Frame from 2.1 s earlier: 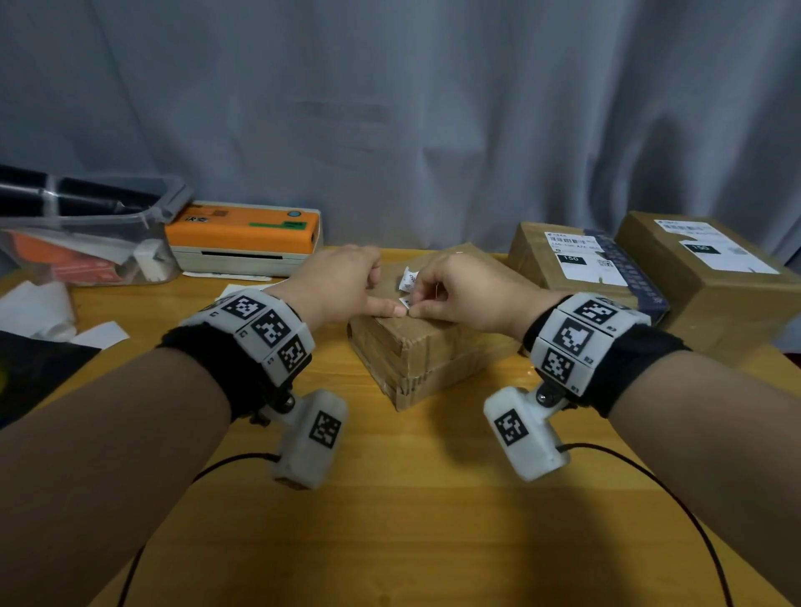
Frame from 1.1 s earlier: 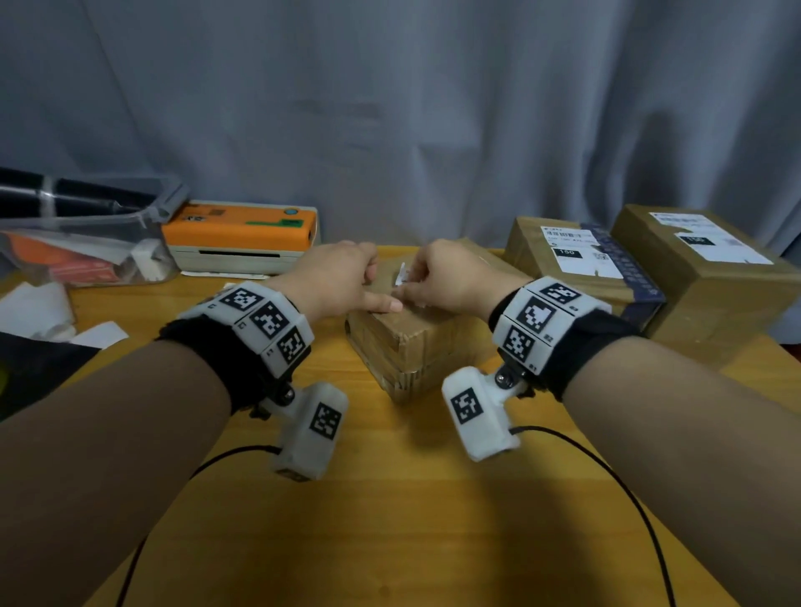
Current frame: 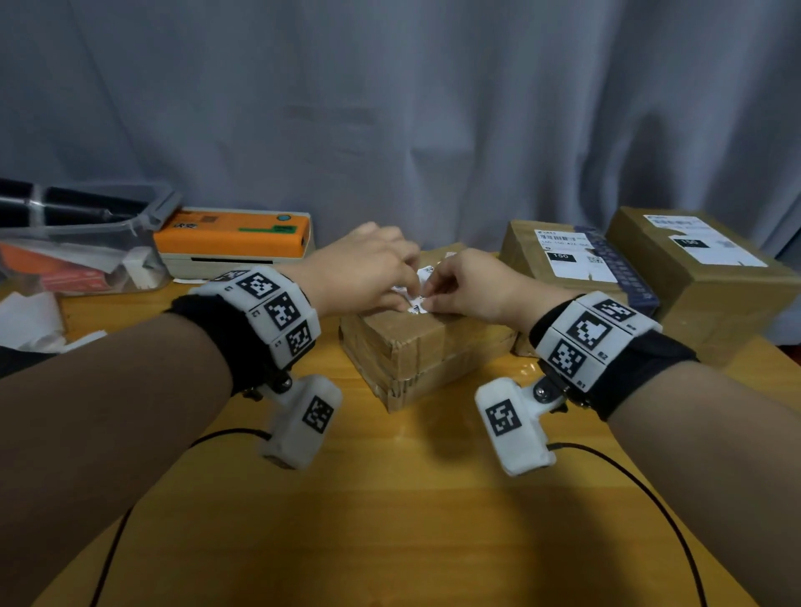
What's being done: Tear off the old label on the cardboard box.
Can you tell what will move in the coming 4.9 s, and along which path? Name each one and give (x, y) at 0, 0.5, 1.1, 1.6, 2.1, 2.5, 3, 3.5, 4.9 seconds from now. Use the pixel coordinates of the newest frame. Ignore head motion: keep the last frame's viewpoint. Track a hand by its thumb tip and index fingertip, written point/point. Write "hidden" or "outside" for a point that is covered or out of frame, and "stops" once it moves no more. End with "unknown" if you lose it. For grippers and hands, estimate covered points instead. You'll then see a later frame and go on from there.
crumpled old white label: (422, 288) (427, 282) (425, 286) (428, 284) (420, 288) (398, 287) (405, 287) (403, 283) (421, 277)
left hand: (413, 309)/(418, 295) (405, 302)/(397, 302) (411, 310)/(404, 307) (404, 295)/(405, 304) (406, 291)/(405, 295) (389, 308)/(354, 302) (400, 318)/(371, 288) (401, 315)/(370, 285) (422, 262)/(414, 276)
right hand: (420, 305)/(422, 299) (415, 306)/(427, 306) (425, 303)/(424, 300) (429, 304)/(428, 308) (416, 311)/(416, 297) (408, 305)/(416, 306) (415, 277)/(419, 293) (405, 296)/(419, 302) (402, 297)/(435, 302)

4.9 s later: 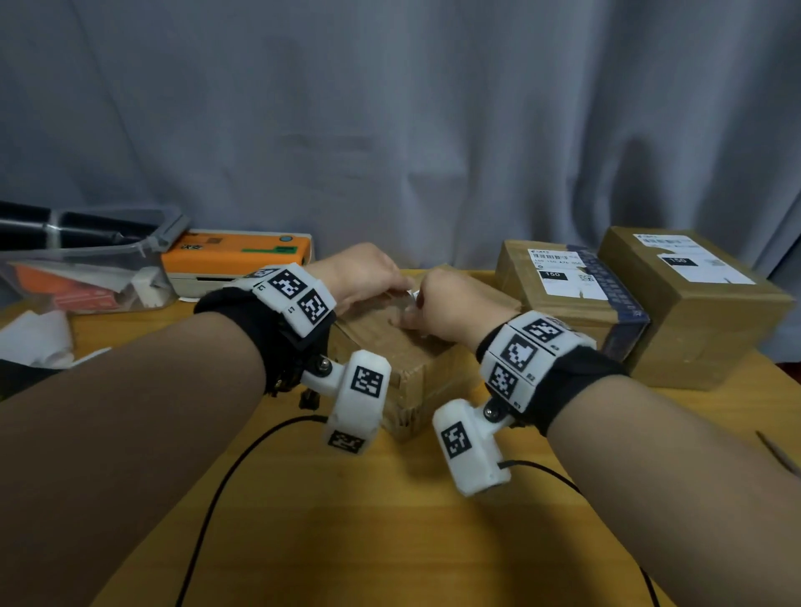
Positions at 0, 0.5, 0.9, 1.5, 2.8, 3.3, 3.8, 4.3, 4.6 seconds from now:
crumpled old white label: (413, 295) (422, 302) (423, 303) (411, 311) (404, 313) (421, 307) (418, 303) (420, 304) (409, 307)
left hand: (414, 281)/(407, 294) (398, 335)/(388, 309) (403, 336)/(390, 302) (402, 344)/(389, 302) (401, 347)/(389, 300) (402, 345)/(389, 302) (433, 368)/(393, 311) (405, 338)/(391, 299) (400, 316)/(387, 309)
right hand: (395, 314)/(426, 319) (406, 314)/(430, 305) (415, 294)/(430, 300) (417, 329)/(433, 323) (414, 340)/(430, 333) (431, 321)/(439, 325) (417, 317)/(437, 318) (432, 304)/(444, 304) (415, 301)/(424, 299)

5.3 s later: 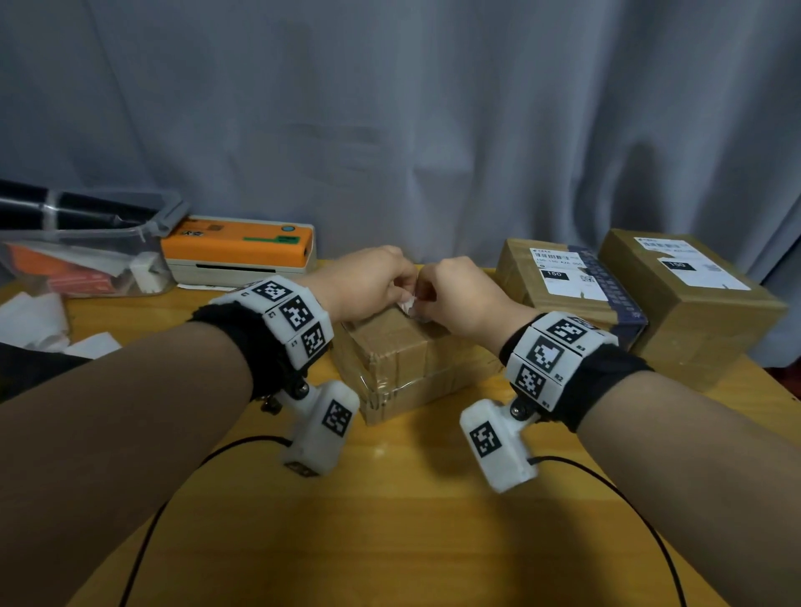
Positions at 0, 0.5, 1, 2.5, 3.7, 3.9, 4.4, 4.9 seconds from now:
crumpled old white label: (407, 302) (400, 293) (408, 295) (419, 291) (435, 297) (438, 298) (444, 292) (425, 310)
left hand: (412, 292)/(405, 295) (404, 291)/(392, 267) (405, 321)/(392, 300) (400, 322)/(390, 298) (413, 324)/(378, 310) (412, 324)/(374, 308) (434, 337)/(386, 312) (412, 347)/(400, 291)
right hand: (407, 307)/(418, 302) (388, 301)/(408, 312) (404, 304)/(416, 294) (434, 280)/(418, 266) (438, 292)/(453, 302) (446, 296)/(459, 308) (459, 280)/(457, 252) (421, 308)/(411, 308)

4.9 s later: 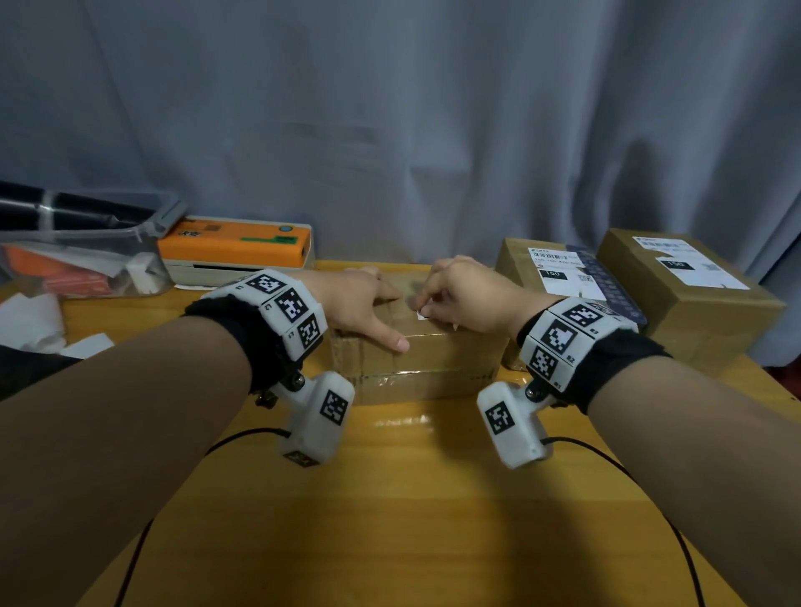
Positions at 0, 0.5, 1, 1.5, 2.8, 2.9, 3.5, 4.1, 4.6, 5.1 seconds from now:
taped brown cardboard box: (419, 340) (419, 338) (421, 339) (418, 339) (421, 334) (420, 334) (436, 332) (420, 334) stops
crumpled old white label: (423, 310) (420, 311) (429, 302) (438, 294) (444, 286) (447, 281) (478, 277) (466, 261) (397, 246) (278, 385)
left hand: (409, 347)/(398, 291) (408, 346)/(402, 294) (409, 345)/(400, 288) (410, 347)/(400, 289) (432, 335)/(405, 294) (431, 334)/(406, 293) (437, 293)/(451, 273) (445, 256)/(443, 256) (406, 250)/(405, 248) (297, 360)/(285, 355)
right hand: (418, 308)/(409, 308) (418, 305)/(415, 309) (416, 312)/(428, 308) (438, 300)/(416, 296) (453, 261)/(456, 262) (459, 252)/(462, 256) (480, 280)/(478, 241) (469, 270)/(484, 238) (384, 267)/(384, 255) (344, 321)/(363, 298)

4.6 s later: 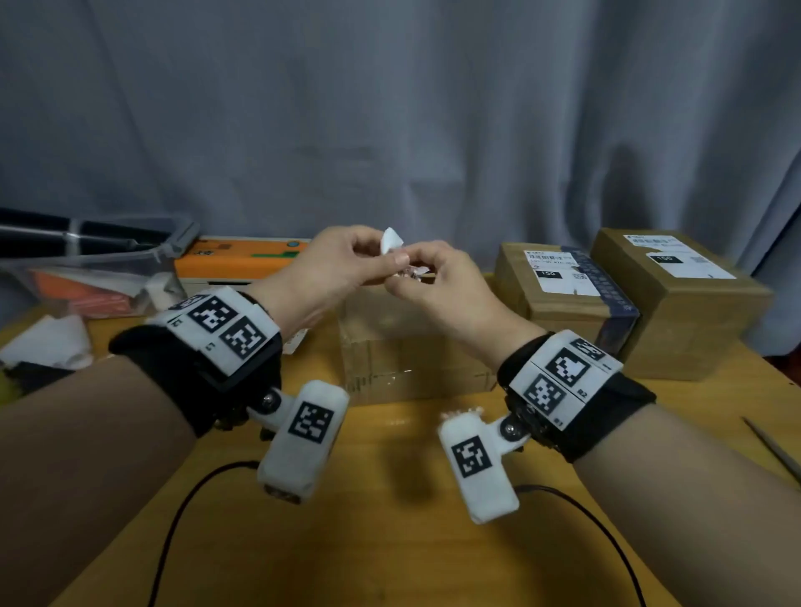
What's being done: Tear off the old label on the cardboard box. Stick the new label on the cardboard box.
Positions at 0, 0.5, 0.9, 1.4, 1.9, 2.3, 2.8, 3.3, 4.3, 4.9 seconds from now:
crumpled old white label: (398, 252) (294, 384) (338, 436) (351, 409) stops
new white barcode label: hidden hidden (238, 330) (238, 330) (268, 320) (293, 297) (347, 245) (402, 315) (397, 282) (397, 283)
left hand: (407, 256)/(406, 254) (311, 363)/(300, 359) (352, 410)/(346, 414) (312, 352)/(290, 331) (295, 351)/(275, 326) (267, 313)/(260, 327) (354, 216)/(364, 231) (380, 288)/(382, 294) (398, 270)/(405, 269) (404, 270)/(409, 271)
right hand: (388, 272)/(387, 262) (353, 324)/(369, 302) (380, 326)/(374, 305) (354, 297)/(369, 304) (345, 309)/(364, 294) (351, 313)/(364, 292) (370, 253)/(363, 239) (412, 254)/(409, 267) (416, 272)/(410, 247) (417, 273)/(408, 250)

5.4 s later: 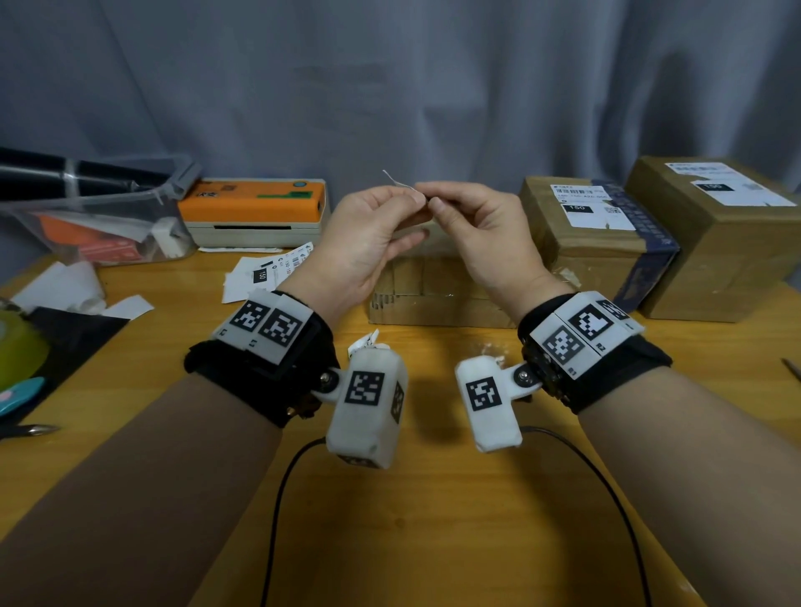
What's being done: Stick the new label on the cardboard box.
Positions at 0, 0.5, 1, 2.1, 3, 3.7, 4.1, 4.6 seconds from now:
new white barcode label: (405, 186) (409, 185) (406, 191) (407, 188) (431, 207) (426, 208) (430, 219) (439, 228)
left hand: (421, 199)/(431, 199) (423, 196)/(435, 201) (421, 201)/(431, 201) (424, 199)/(426, 208) (428, 209)/(429, 214) (427, 205)/(425, 212) (422, 212)/(424, 223) (433, 219)/(443, 230)
right hand: (432, 204)/(420, 178) (432, 192)/(421, 184) (431, 202)/(421, 182) (426, 197)/(421, 201) (452, 174)/(429, 195) (432, 203)/(425, 204) (436, 210)/(424, 215) (425, 210)/(425, 214)

